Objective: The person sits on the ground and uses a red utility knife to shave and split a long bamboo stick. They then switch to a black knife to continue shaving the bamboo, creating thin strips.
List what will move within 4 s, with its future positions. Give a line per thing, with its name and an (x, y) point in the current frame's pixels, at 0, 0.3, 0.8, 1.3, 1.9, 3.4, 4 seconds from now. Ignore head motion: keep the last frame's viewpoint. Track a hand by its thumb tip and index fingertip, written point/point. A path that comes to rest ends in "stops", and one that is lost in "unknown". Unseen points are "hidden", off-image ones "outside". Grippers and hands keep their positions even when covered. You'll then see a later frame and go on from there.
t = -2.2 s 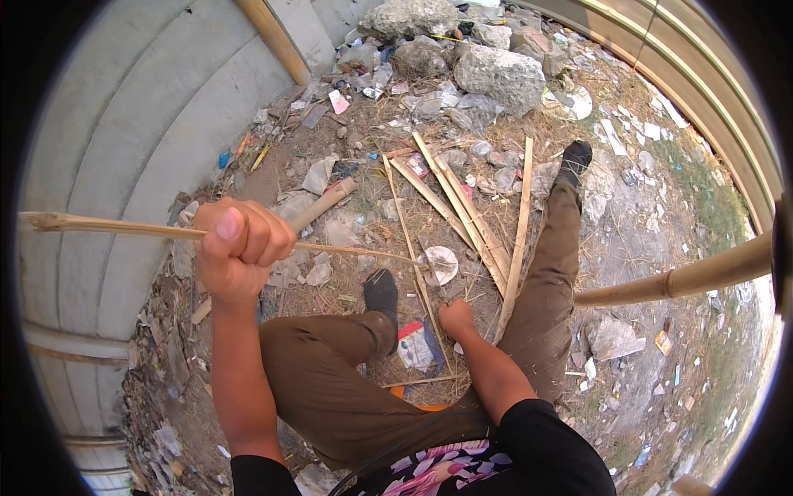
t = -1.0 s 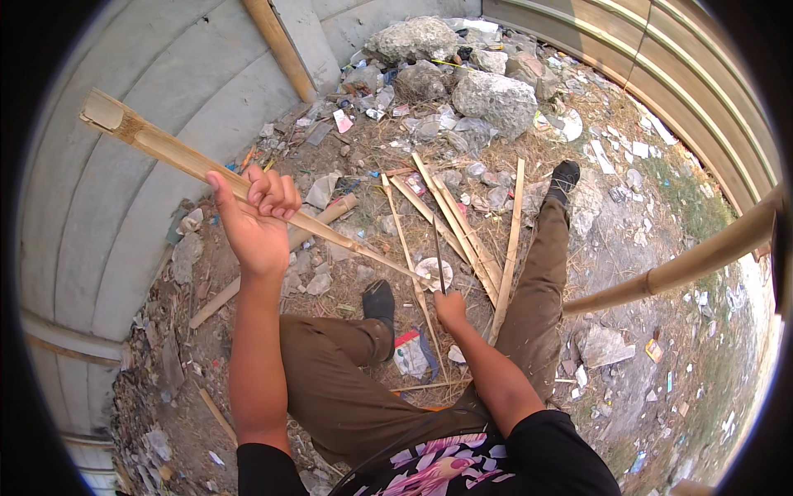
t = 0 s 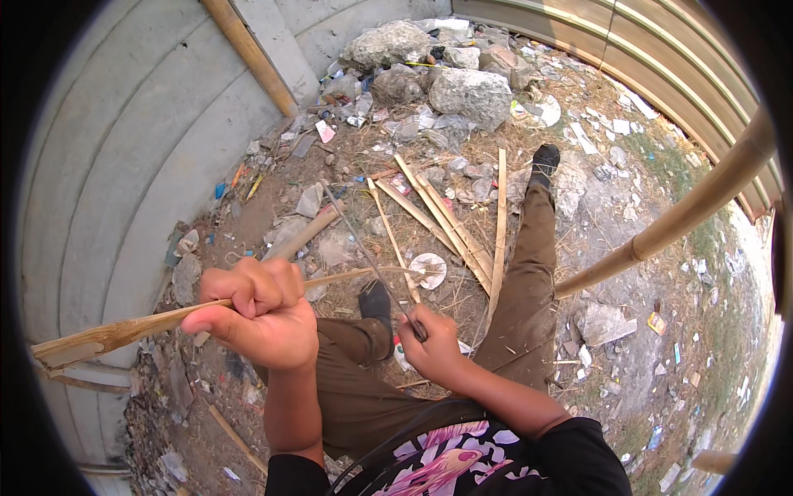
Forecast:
long split bamboo stick: (304, 284) (305, 286) (307, 265) (305, 279) (325, 286) (302, 202) (298, 199)
long black knife: (375, 267) (403, 270) (390, 262) (397, 252) (398, 254) (420, 282) (423, 279)
left hand: (179, 325)/(244, 304) (175, 330)/(242, 307) (164, 295)/(231, 271) (190, 277)/(232, 265) (207, 307)/(257, 299) (188, 124)/(216, 153) (194, 115)/(224, 142)
right hand: (404, 325)/(409, 326) (412, 317)/(419, 322) (410, 313)/(417, 323) (414, 308)/(422, 319) (414, 325)/(420, 329) (425, 303)/(433, 308) (426, 301)/(433, 306)

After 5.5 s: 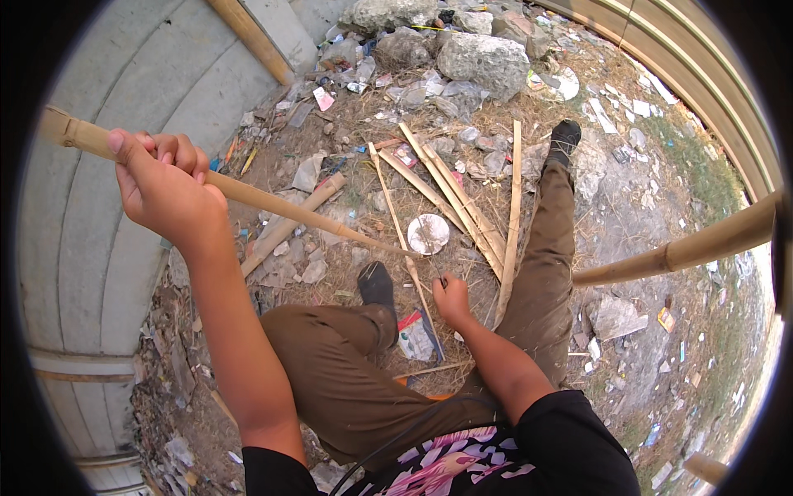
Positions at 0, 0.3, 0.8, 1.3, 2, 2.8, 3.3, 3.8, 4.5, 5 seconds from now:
long split bamboo stick: (273, 205) (274, 191) (266, 198) (270, 201) (263, 207) (251, 209) stops
long black knife: (434, 258) (436, 280) (434, 275) (428, 267) (432, 266) (426, 276) (432, 275) (430, 271) (426, 279) (425, 280)
left hand: (116, 130)/(154, 145) (128, 121)/(163, 136) (122, 133)/(160, 149) (123, 134)/(159, 153) (117, 151)/(155, 172) (119, 150)/(159, 175) (124, 159)/(156, 174) (122, 158)/(156, 174) (122, 151)/(154, 170) (123, 151)/(154, 171)
right hand: (436, 282)/(441, 287) (443, 301)/(451, 308) (442, 299)/(450, 305) (430, 288)/(438, 292) (432, 289)/(439, 295) (435, 293)/(443, 296) (439, 294)/(446, 300) (435, 290)/(442, 295) (434, 297)/(445, 303) (434, 299)/(445, 305)

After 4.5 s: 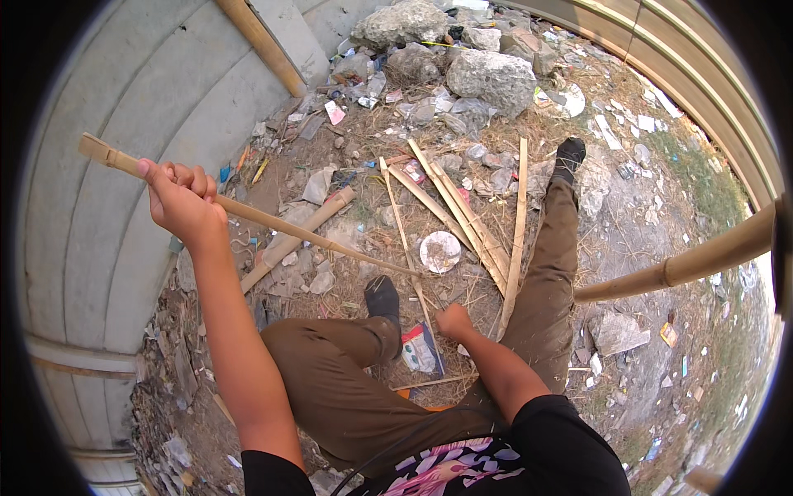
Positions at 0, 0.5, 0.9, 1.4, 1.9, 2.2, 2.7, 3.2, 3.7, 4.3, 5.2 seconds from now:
long split bamboo stick: (266, 219) (266, 222) (266, 224) (257, 226) (270, 203) (259, 212) (257, 219) (235, 304) (261, 216) (267, 215) (276, 200)
long black knife: (430, 294) (429, 295) (432, 295) (435, 255) (454, 248) (440, 254) (436, 290) (435, 291) (459, 247) (435, 271) (425, 284)
left hand: (140, 161)/(171, 182) (141, 161)/(170, 183) (142, 166)/(169, 181) (117, 171)/(148, 184) (138, 137)/(169, 151) (131, 160)/(161, 166) (134, 172)/(158, 181) (45, 287)/(61, 288) (138, 191)/(170, 185) (123, 162)/(175, 174) (140, 135)/(187, 158)
right hand: (437, 311)/(448, 317) (437, 313)/(448, 320) (440, 315)/(448, 319) (441, 290)/(444, 296) (454, 285)/(456, 292) (440, 293)/(444, 298) (439, 313)/(449, 317) (445, 320)/(447, 328) (453, 286)/(457, 297) (440, 300)/(448, 308) (430, 307)/(435, 316)

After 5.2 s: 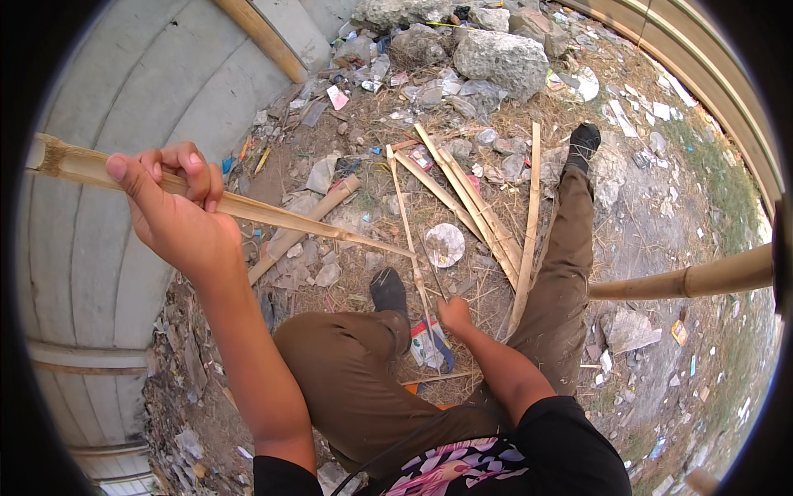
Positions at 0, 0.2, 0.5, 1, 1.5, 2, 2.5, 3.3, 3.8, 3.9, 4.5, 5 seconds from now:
long split bamboo stick: (260, 212) (258, 220) (263, 220) (258, 225) (231, 223) (230, 218) (224, 217) (231, 218) (228, 224) (224, 231) (200, 349) (171, 456)
long black knife: (435, 275) (430, 252) (430, 275) (431, 271) (433, 268) (434, 292) (440, 296) (444, 286) (442, 290) (443, 284) (494, 263) (503, 308)
left hand: (103, 162)/(159, 174) (99, 173)/(155, 180) (100, 178)/(152, 185) (99, 186)/(151, 192) (109, 190)/(161, 194) (118, 180)/(172, 186) (120, 178)/(172, 186) (121, 180)/(168, 189) (122, 181)/(165, 192) (116, 193)/(158, 202) (112, 347)/(148, 300) (112, 452)/(101, 394)
right hand: (439, 299)/(445, 308) (433, 294)/(439, 301) (435, 297)/(442, 300) (433, 293)/(440, 298) (434, 292)/(442, 294) (443, 302)/(452, 309) (446, 308)/(455, 314) (450, 314)/(458, 319) (453, 318)/(463, 323) (454, 319)/(462, 326) (507, 306)/(512, 297) (537, 386)/(552, 386)

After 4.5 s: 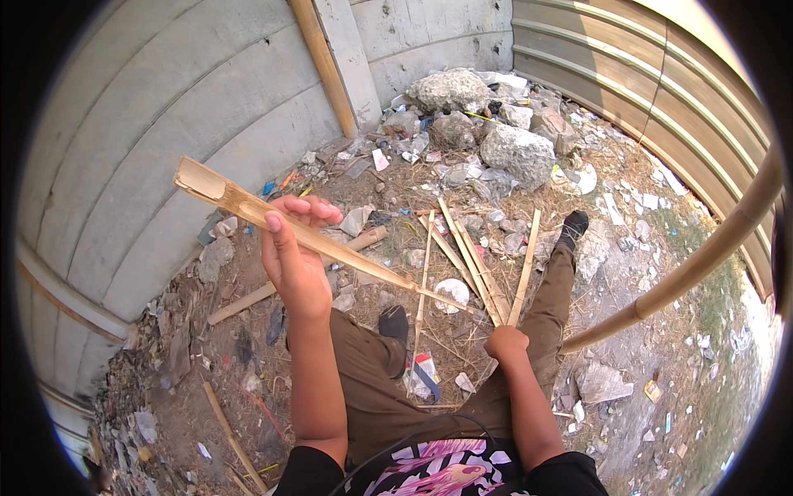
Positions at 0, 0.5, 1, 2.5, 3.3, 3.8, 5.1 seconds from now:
long split bamboo stick: (328, 247) (291, 287) (361, 298) (395, 319) (391, 335) (409, 390) (301, 147)
long black knife: (488, 310) (495, 310) (446, 346) (437, 339) (403, 315) (458, 287) (243, 76)
left hand: (258, 218)/(299, 209) (212, 275)/(248, 230) (250, 270)/(292, 246) (219, 315)/(266, 272) (221, 345)/(274, 354) outside (236, 99)/(259, 80)
right hand: (494, 345)/(499, 340) (517, 373)/(529, 381) (449, 369)/(457, 374) (450, 349)/(444, 371) (440, 368)/(437, 383) (434, 314)/(431, 335) (322, 179)/(363, 161)

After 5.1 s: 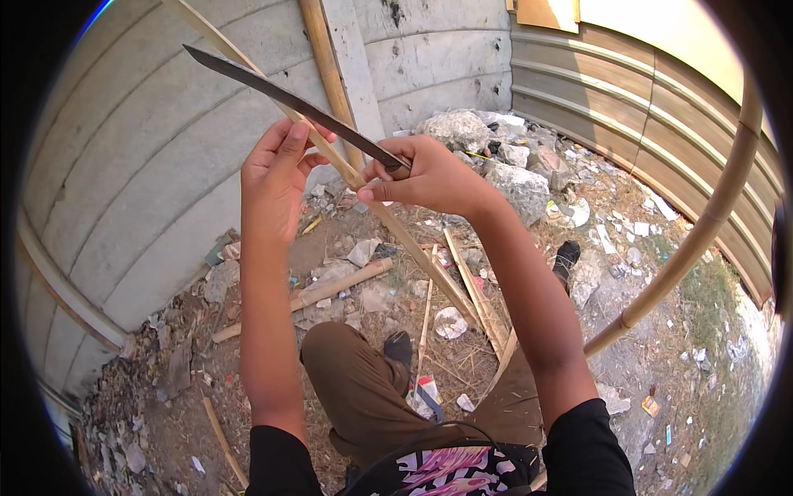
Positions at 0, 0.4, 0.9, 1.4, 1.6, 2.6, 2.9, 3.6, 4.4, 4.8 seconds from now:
long split bamboo stick: (347, 174) (358, 221) (387, 270) (365, 272) (355, 276) (405, 297) (404, 333) (410, 334) (410, 320) (427, 242)
long black knife: (304, 109) (410, 288) (480, 262) (447, 265) (446, 267) (438, 305) (413, 321) (402, 315) (425, 324) (442, 316)
left hand: (297, 128)/(313, 115) (382, 255)/(383, 243) (436, 299)/(437, 294) (421, 294)/(411, 282) (414, 295)/(407, 286) (322, 294)/(362, 300) (300, 361)/(350, 350) (309, 381)/(350, 369) (310, 339)/(346, 343) (369, 156)/(373, 194)
right hand: (363, 200)/(394, 189) (428, 334)/(440, 337) (446, 314)/(454, 302) (430, 314)/(432, 316) (429, 314)/(431, 315) (443, 345)/(458, 357) (448, 364)/(449, 382) (444, 367)/(448, 379) (443, 351)/(441, 370) (447, 327)/(442, 351)

